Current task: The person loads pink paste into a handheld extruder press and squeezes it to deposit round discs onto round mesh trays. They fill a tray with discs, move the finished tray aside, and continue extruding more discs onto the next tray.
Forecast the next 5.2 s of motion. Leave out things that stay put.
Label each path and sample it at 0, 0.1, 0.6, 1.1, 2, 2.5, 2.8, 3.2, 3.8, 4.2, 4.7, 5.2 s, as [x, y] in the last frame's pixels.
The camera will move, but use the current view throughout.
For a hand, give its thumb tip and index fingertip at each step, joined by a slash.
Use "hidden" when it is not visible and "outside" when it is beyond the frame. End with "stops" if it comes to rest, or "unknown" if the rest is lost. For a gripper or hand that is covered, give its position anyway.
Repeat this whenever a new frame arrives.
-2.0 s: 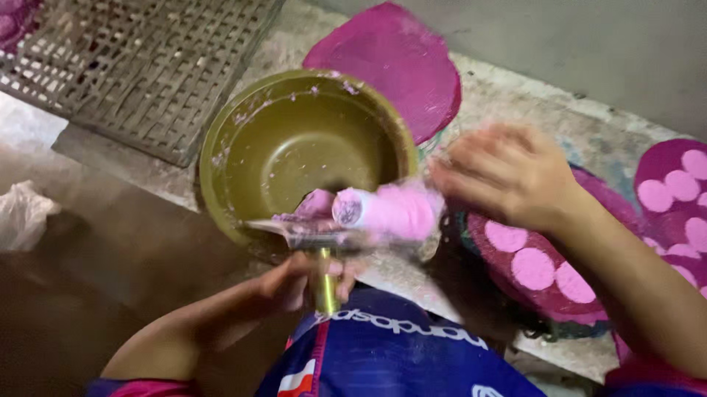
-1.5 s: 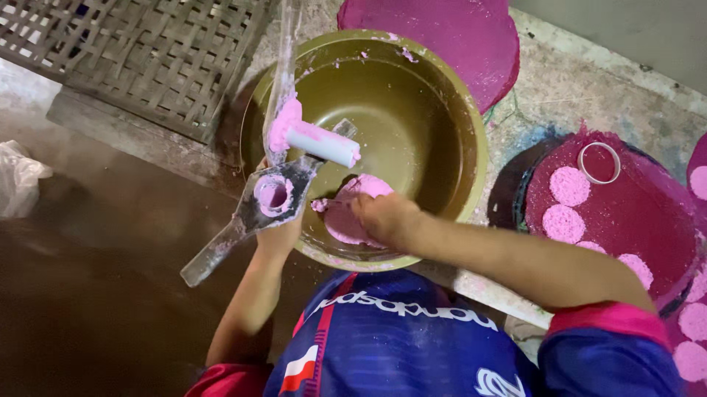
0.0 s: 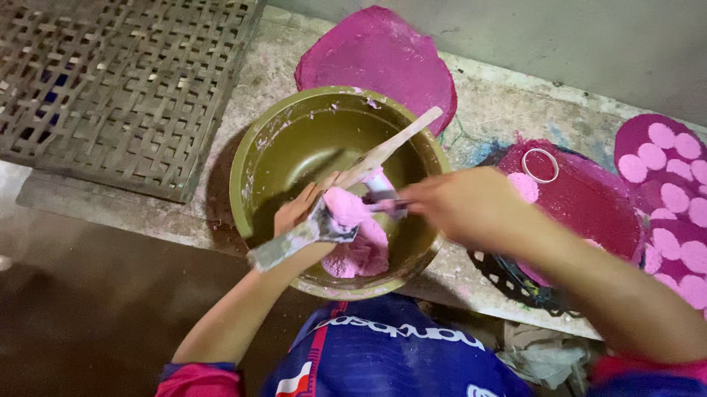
handheld extruder press with brass nozzle: [337, 210] [338, 206] [332, 202] [317, 192] [321, 201] [266, 161] [278, 165] [285, 189] [266, 169] [302, 192] [299, 180] [295, 185]
narrow paste-covered spatula: [387, 204] [369, 214] [363, 209] [357, 202] [344, 218] [310, 224] [319, 192] [369, 136] [375, 156] [392, 162] [350, 172] [369, 166]
left hand: [347, 226]/[337, 182] [345, 228]/[345, 194] [336, 220]/[333, 184] [330, 209]/[313, 170] [317, 203]/[315, 184] [283, 173]/[251, 136] [293, 173]/[250, 134] [271, 229]/[283, 202] [285, 205]/[287, 189] [318, 206]/[296, 162] [326, 202]/[299, 161] [322, 206]/[291, 162]
right hand: [415, 215]/[404, 205] [391, 225]/[389, 215] [373, 232]/[370, 215] [406, 224]/[393, 205] [374, 230]/[366, 212] [357, 237]/[342, 210] [354, 219]/[345, 202] [410, 157]/[390, 127] [396, 186]/[383, 171] [416, 182]/[403, 164] [407, 196]/[379, 159] [397, 196]/[388, 168]

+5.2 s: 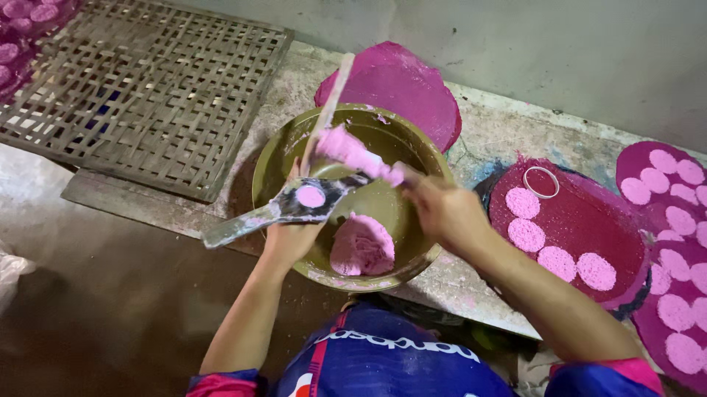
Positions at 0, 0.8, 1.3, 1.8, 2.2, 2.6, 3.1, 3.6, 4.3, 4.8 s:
handheld extruder press with brass nozzle: [310, 185] [394, 230] [467, 313] [554, 269] [673, 308] [663, 279] [640, 273] [624, 271] [544, 243] [548, 242]
narrow paste-covered spatula: [378, 168] [361, 220] [352, 247] stops
white ring mold: [541, 182] [541, 182] [541, 182] [541, 182] [541, 182] [541, 182] [521, 254] [526, 251] stops
round black tray with red mesh: [567, 240] [567, 240] [567, 240] [567, 240] [530, 239] [530, 236] [549, 233] stops
left hand: [334, 206]/[308, 164] [374, 270]/[389, 243] [460, 313]/[460, 292] [544, 291]/[543, 270] [491, 175]/[487, 174] [456, 218]/[452, 211] [489, 275]/[478, 220] [515, 269]/[507, 217] [470, 181]/[483, 183] [477, 184]/[488, 187]
right hand: [403, 195]/[395, 169] [465, 210]/[430, 162] [551, 344]/[528, 327] [633, 351]/[559, 301] [667, 370]/[625, 326] [656, 336]/[614, 296] [639, 327]/[599, 292] [637, 324]/[589, 299] [586, 263]/[589, 309] [584, 258]/[586, 289]

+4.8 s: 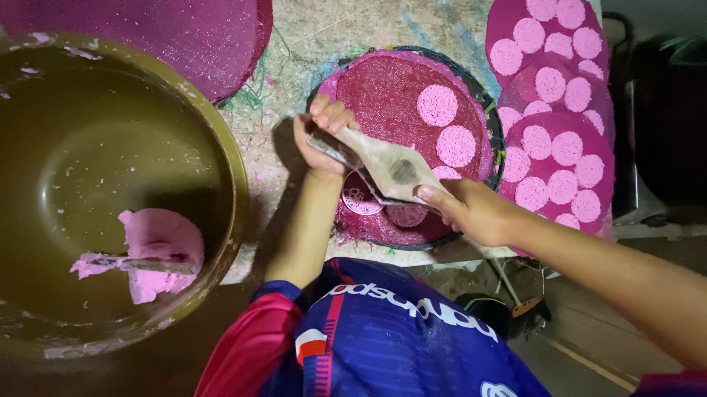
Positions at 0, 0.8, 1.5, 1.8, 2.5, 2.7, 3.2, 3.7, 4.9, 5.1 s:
handheld extruder press with brass nozzle: [389, 174] [377, 164] [441, 161] [494, 177] [528, 204] [539, 207] [505, 192] [417, 144] [415, 131] [419, 133]
white ring mold: [362, 194] [362, 194] [367, 190] [365, 192] [363, 178] [396, 155] [406, 161] stops
left hand: [297, 114]/[312, 115] [287, 100]/[302, 105] [361, 193]/[379, 169] [364, 216]/[381, 193] [360, 204]/[346, 137] [386, 184]/[384, 114] [406, 151]/[406, 105] [323, 56]/[350, 82] [332, 54]/[352, 75] [335, 54]/[353, 75]
right hand: [423, 190]/[437, 212] [411, 181]/[423, 203] [485, 229]/[445, 199] [517, 243]/[470, 212] [544, 261]/[492, 232] [552, 266]/[499, 232] [523, 241]/[483, 240] [452, 162]/[458, 193] [447, 149]/[453, 158] [444, 147]/[451, 158]

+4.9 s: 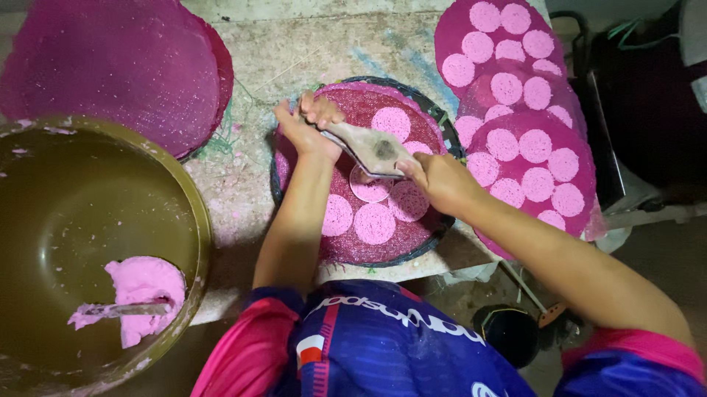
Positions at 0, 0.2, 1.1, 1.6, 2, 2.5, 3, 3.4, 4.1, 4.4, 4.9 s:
handheld extruder press with brass nozzle: [373, 152] [378, 154] [503, 170] [387, 255] [398, 347] [152, 331] [17, 289] [8, 328] [51, 292] [63, 259] [151, 261]
narrow paste-covered spatula: [122, 311] [122, 311] [122, 311] [122, 311] [122, 311] [127, 302] [132, 295] [140, 306] [157, 325] [169, 338] hidden
white ring mold: [371, 181] [371, 181] [362, 171] [318, 162] stops
left hand: [286, 95]/[306, 111] [288, 95]/[307, 111] [369, 188]/[338, 141] [398, 278]/[412, 213] [366, 356]/[371, 335] [68, 374]/[119, 332] [59, 319]/[55, 308] [54, 325]/[33, 307] [85, 305]/[76, 300] [79, 258]/[69, 244] [153, 277]/[157, 245]
right hand: [404, 164]/[417, 172] [403, 163]/[417, 171] [519, 213]/[479, 213] [439, 286]/[449, 254] [447, 359]/[442, 309] [279, 306]/[262, 294] [170, 300]/[161, 272] [185, 264]/[189, 257] [198, 326]/[207, 319] [200, 347]/[188, 320] [178, 333]/[162, 303]

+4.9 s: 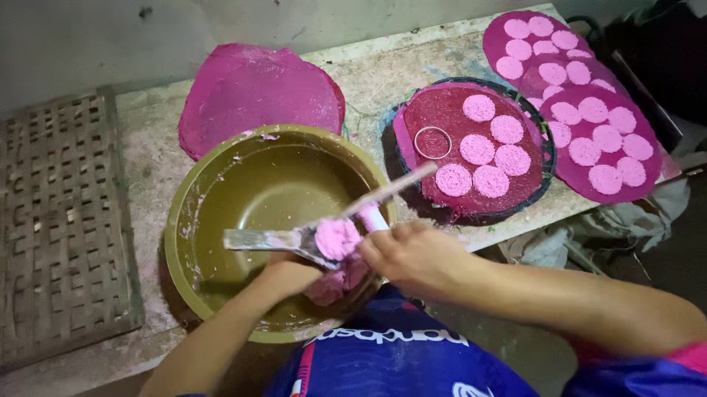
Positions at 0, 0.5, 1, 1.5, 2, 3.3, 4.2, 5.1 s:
handheld extruder press with brass nozzle: [326, 234] [328, 216] [314, 204] [280, 176] [250, 163] [395, 207] [503, 164] [579, 127]
narrow paste-covered spatula: hidden hidden hidden [326, 185] [328, 159] [293, 277] stops
white ring mold: [433, 142] [433, 142] [433, 142] [433, 142] [433, 142] [433, 142] [433, 142] [423, 154]
left hand: [330, 245]/[326, 221] [332, 216]/[329, 184] [322, 202]/[316, 169] [304, 177]/[292, 142] [288, 175]/[259, 136] [370, 242]/[378, 243] [499, 198]/[499, 172] [413, 153]/[405, 145]
right hand: [393, 259]/[375, 237] [395, 247]/[382, 227] [374, 235]/[366, 216] [365, 207]/[361, 191] [368, 184]/[354, 162] [470, 163]/[406, 123] [571, 205]/[527, 174] [592, 177]/[551, 159]

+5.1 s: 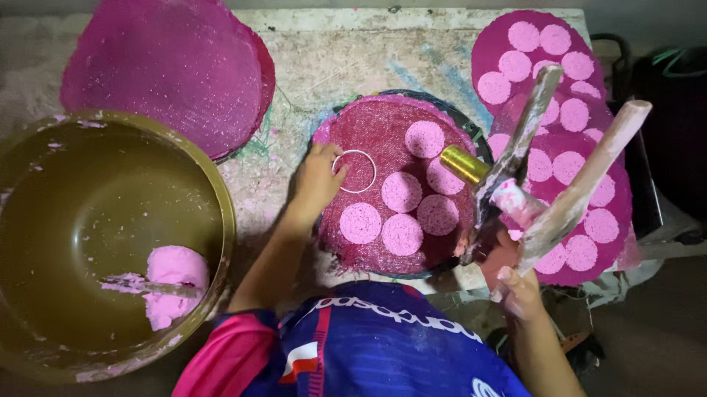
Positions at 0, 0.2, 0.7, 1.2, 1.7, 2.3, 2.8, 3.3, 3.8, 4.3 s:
handheld extruder press with brass nozzle: [517, 204] [517, 206] [486, 200] [400, 188] [369, 168] [361, 158] [371, 153] [383, 150] [511, 183] [532, 200]
white ring mold: [355, 171] [355, 171] [362, 181] [358, 180] [358, 180] [358, 180] [358, 180] [358, 180] [362, 178] [367, 135]
left hand: [345, 167]/[338, 155] [339, 167]/[338, 155] [354, 164]/[349, 151] [315, 131]/[332, 121] [287, 118]/[297, 116] [284, 97]/[294, 100] [296, 97]/[310, 96] [316, 109]/[333, 102] [380, 194]/[350, 139] [333, 117]/[339, 105]
right hand: [502, 273]/[479, 226] [499, 277]/[483, 232] [489, 268]/[460, 237] [448, 193]/[435, 233] [404, 181]/[415, 219] [395, 179]/[408, 206] [409, 168]/[418, 193] [425, 190]/[411, 195] [529, 238]/[489, 213] [540, 252]/[500, 235]

